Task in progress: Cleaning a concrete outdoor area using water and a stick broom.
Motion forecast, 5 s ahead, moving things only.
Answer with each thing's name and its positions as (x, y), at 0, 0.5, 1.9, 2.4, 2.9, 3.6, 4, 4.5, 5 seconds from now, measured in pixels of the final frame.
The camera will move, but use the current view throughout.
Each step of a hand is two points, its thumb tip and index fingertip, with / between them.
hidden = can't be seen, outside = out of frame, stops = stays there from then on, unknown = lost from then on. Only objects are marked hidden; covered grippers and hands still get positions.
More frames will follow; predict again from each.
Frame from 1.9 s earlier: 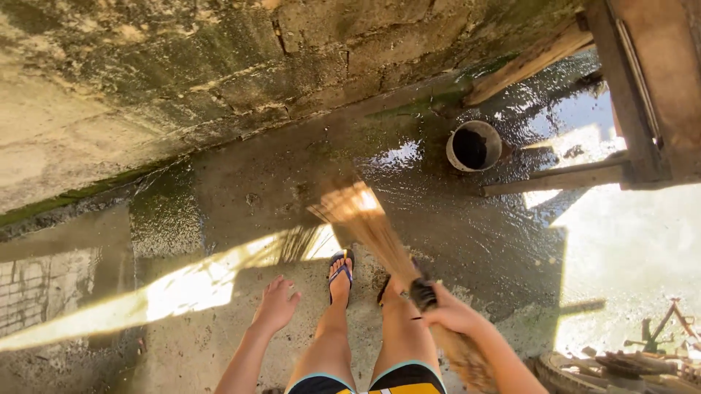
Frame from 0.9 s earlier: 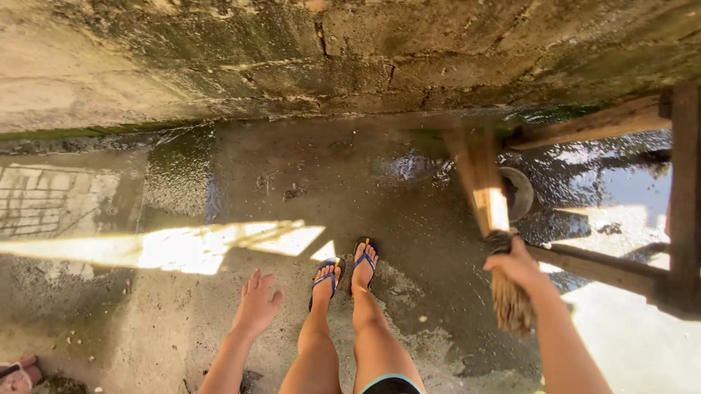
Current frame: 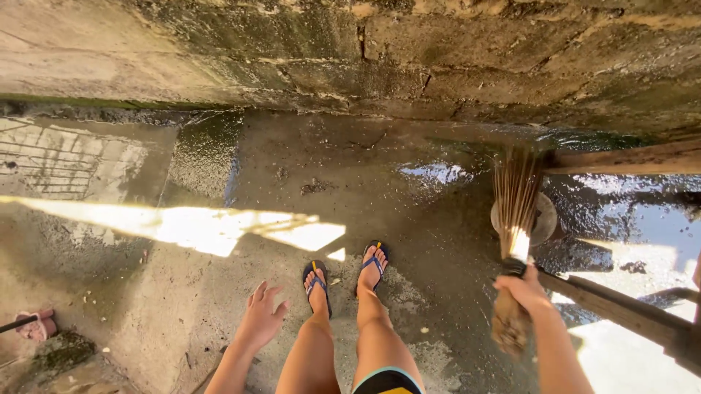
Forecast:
stick broom: (516, 246) (344, 246) outside (314, 336) (369, 338) (370, 274) (224, 246) (302, 234) (261, 256)
left hand: (286, 304)/(277, 287) (266, 291)/(263, 274) (174, 300)/(178, 285) (245, 308)/(249, 289) (214, 321)/(215, 302) (149, 283)/(151, 268) (119, 248)/(124, 236) (116, 269)/(121, 258) (127, 259)/(131, 245)
right hand: (491, 286)/(514, 268) (368, 313)/(381, 271) outside outside/(327, 368) (335, 364)/(365, 352) (332, 307)/(367, 290) (210, 302)/(246, 268) (270, 269)/(288, 272) (232, 313)/(273, 283)

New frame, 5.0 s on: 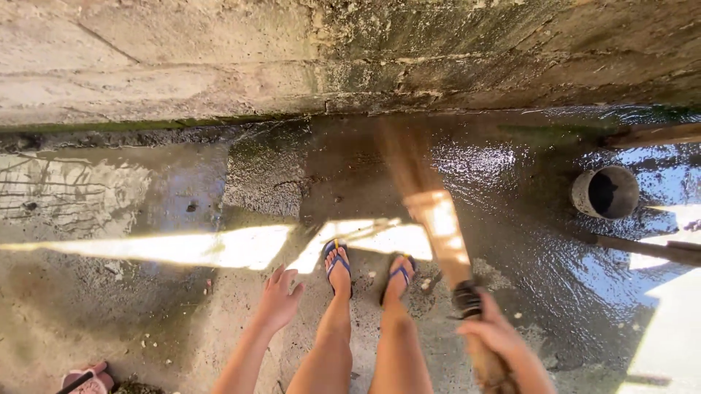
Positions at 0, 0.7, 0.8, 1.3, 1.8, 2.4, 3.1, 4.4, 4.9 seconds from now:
stick broom: (455, 263) (374, 244) (405, 242) (454, 269) (548, 262) (350, 261) (337, 268) (505, 246) (385, 252)
left hand: (302, 287)/(293, 272) (321, 316)/(310, 303) (324, 308)/(312, 297) (331, 310)/(319, 298) (338, 289)/(329, 277) (261, 273)/(254, 260) (252, 272)/(247, 259) (366, 241)/(357, 232) (298, 251)/(283, 255)
right hand: (456, 327)/(470, 289) (403, 295)/(399, 254) (442, 305)/(438, 260) (463, 326)/(468, 296) (551, 324)/(558, 280) (356, 318)/(376, 277) (342, 324)/(361, 278) (513, 315)/(532, 281) (401, 308)/(414, 271)

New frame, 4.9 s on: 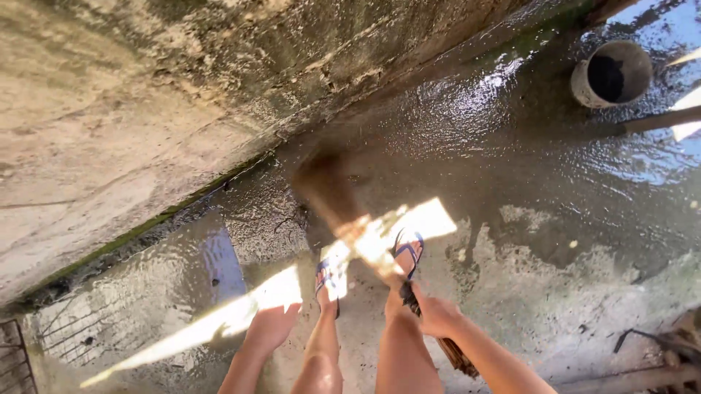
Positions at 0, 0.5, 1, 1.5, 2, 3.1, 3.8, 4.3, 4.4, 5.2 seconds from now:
stick broom: (386, 265) (456, 266) (330, 315) (410, 299) (387, 320) (409, 272) (504, 215) (378, 251) (379, 261) (380, 288)
left hand: (298, 307)/(289, 314) (237, 335)/(231, 323) (245, 326)/(239, 330) (225, 330)/(221, 331) (235, 338)/(233, 324) (246, 337)/(242, 325) (298, 305)/(290, 323) (315, 299)/(311, 301) (319, 297)/(321, 291) (289, 322)/(283, 312)
right hand: (425, 317)/(424, 270) (438, 322)/(467, 285) (356, 378)/(364, 330) (396, 347)/(416, 322) outside/(418, 340) (388, 312)/(412, 284) (505, 273)/(517, 234) (418, 305)/(414, 264) (443, 312)/(427, 268) (418, 345)/(420, 299)

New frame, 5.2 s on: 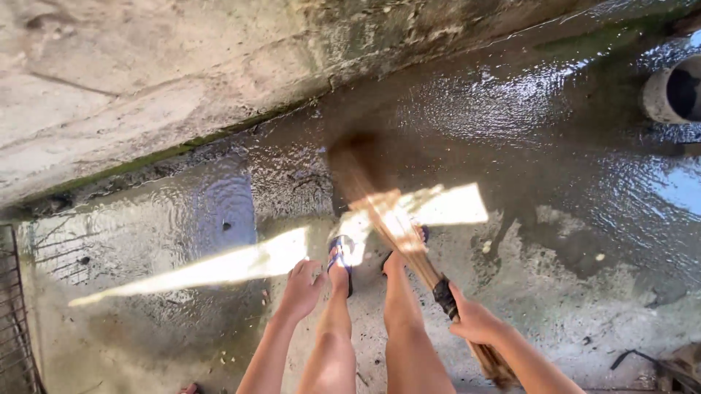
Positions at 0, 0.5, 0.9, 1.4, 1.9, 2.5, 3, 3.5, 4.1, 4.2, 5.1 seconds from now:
stick broom: (418, 260) (527, 288) (398, 319) (549, 327) (421, 344) (516, 323) (400, 317) (326, 309) (404, 247) (363, 257) (345, 312)
left hand: (322, 277)/(315, 266) (296, 290)/(290, 275) (306, 271)/(294, 273) (339, 277)/(332, 263) (391, 290)/(381, 275) (386, 294)/(376, 276) (319, 303)/(310, 284) (275, 309)/(265, 296) (274, 306)/(265, 293) (272, 308)/(264, 295) (283, 309)/(275, 297)
right hand: (453, 323)/(460, 278) (507, 344)/(540, 314) (404, 384)/(424, 337) outside/(560, 362) outside/(453, 353) (507, 376)/(534, 340) (437, 383)/(435, 328) (348, 368)/(354, 315) (388, 307)/(419, 264) (348, 305)/(372, 268) (378, 372)/(371, 322)

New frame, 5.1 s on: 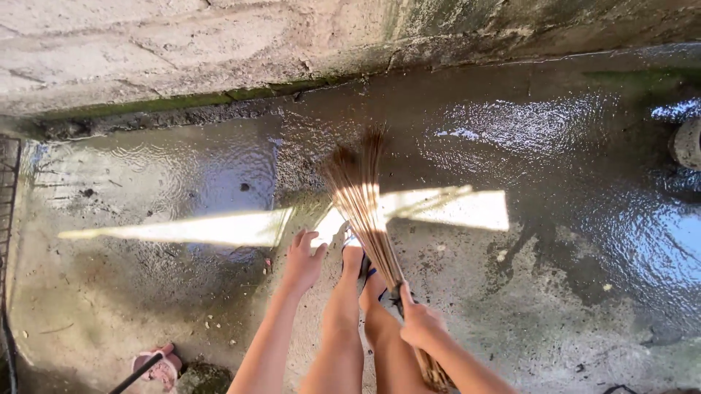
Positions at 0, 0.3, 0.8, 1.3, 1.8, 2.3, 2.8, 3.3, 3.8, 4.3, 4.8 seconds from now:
stick broom: (386, 263) (432, 258) (372, 246) (289, 271) (266, 234) (300, 209) (186, 202) (254, 216) (111, 260) (177, 249) (197, 245)
left hand: (325, 247)/(316, 234) (326, 274)/(318, 261) (282, 297)/(271, 284) (180, 340)/(171, 326) (121, 340)/(116, 325) (130, 282)/(125, 270) (131, 270)/(128, 261) (60, 276)/(61, 267) outside (2, 319)/(3, 306) (44, 278)/(45, 262)
right hand: (412, 325)/(410, 277) (454, 322)/(458, 270) (375, 306)/(393, 261) (306, 323)/(315, 275) (259, 278)/(284, 240) (285, 261)/(312, 221) (186, 237)/(206, 206) (234, 264)/(269, 232) (103, 305)/(136, 272) (154, 289)/(188, 269) (177, 294)/(207, 268)

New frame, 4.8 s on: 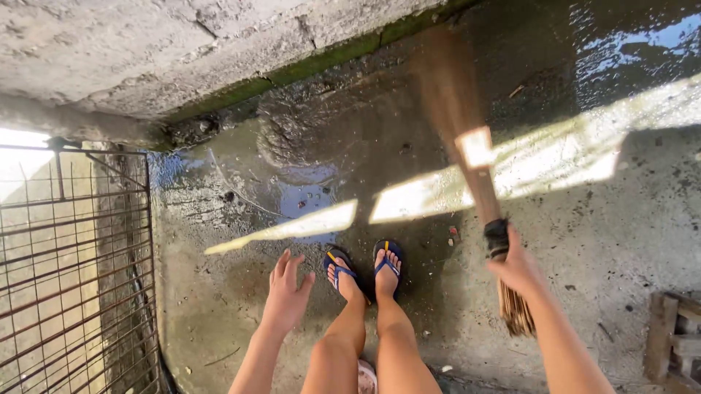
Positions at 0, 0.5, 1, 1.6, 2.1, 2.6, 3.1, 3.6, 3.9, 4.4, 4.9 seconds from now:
stick broom: (484, 195) (378, 229) (376, 259) (397, 297) (285, 291) (392, 252) (304, 241) (304, 245) (399, 243) (278, 262) (378, 262)
left hand: (312, 278)/(300, 259) (298, 284)/(292, 266) (219, 274)/(218, 257) (232, 303)/(233, 287) (248, 304)/(249, 289) (240, 306)/(241, 292) (242, 294)/(241, 280) (236, 295)/(233, 279) (225, 286)/(220, 269) (225, 293)/(218, 278) (199, 307)/(194, 291)
right hand: (484, 264)/(507, 223) (405, 300)/(413, 257) (355, 316)/(384, 289) (360, 357)/(397, 331) (295, 358)/(309, 315) (378, 323)/(405, 287) (307, 305)/(329, 269) (325, 325)/(340, 283) (384, 301)/(406, 273) (302, 324)/(311, 284) (372, 319)/(388, 286)

